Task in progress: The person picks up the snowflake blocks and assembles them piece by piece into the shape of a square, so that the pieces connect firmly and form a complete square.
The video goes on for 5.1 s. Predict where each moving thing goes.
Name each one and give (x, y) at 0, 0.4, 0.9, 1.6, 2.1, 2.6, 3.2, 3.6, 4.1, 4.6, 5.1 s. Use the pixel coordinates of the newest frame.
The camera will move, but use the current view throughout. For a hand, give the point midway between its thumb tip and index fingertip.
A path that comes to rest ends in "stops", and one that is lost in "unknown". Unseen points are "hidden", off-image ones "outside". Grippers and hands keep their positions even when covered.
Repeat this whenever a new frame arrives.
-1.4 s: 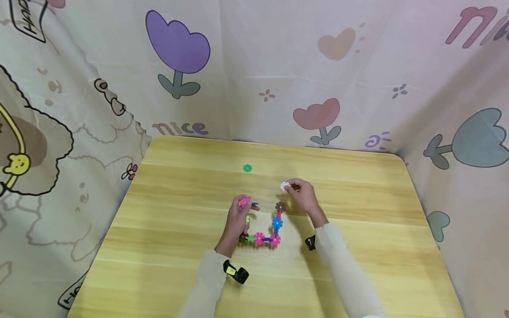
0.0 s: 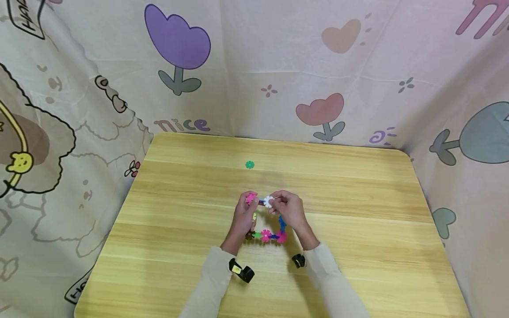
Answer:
white snowflake block: (268, 201) (268, 201) (264, 204) (253, 208) (248, 208) (248, 207) (252, 202) (256, 200) (256, 201) (259, 202) (261, 204)
green snowflake block: (250, 164) (250, 164) (250, 164) (250, 164) (248, 165) (253, 167) (276, 183) (274, 194) (268, 200) (269, 203) (271, 205)
multicolored snowflake block frame: (266, 220) (267, 220) (264, 222) (255, 225) (250, 225) (250, 225) (254, 220) (257, 219) (258, 219) stops
left hand: (252, 196) (253, 196) (248, 200) (238, 204) (233, 205) (233, 204) (235, 199) (238, 197) (239, 197) (242, 198) (245, 199)
right hand: (265, 201) (265, 200) (263, 198) (256, 174) (242, 167) (248, 169) (270, 186) (267, 197) (262, 204) (262, 207) (263, 209)

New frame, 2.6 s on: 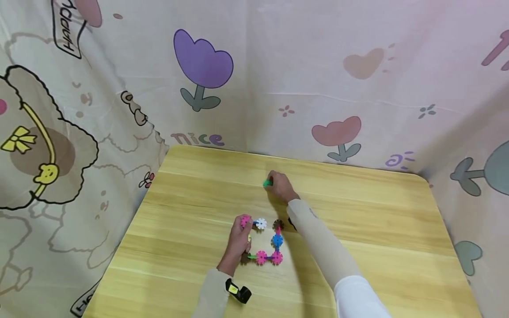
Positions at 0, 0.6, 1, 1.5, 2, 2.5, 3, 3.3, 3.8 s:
white snowflake block: (261, 224) (265, 220) (269, 218) (270, 219) (273, 220) stops
green snowflake block: (267, 184) (291, 202) (290, 215) (283, 220) (285, 223) stops
multicolored snowflake block frame: (262, 243) (266, 238) (270, 238) (271, 238) (273, 239) (275, 241) stops
left hand: (246, 220) (248, 216) (251, 214) (252, 214) (256, 215) (259, 216) stops
right hand: (261, 185) (284, 204) (281, 216) (275, 222) (275, 226) (277, 228) (296, 217) (295, 222) (294, 224)

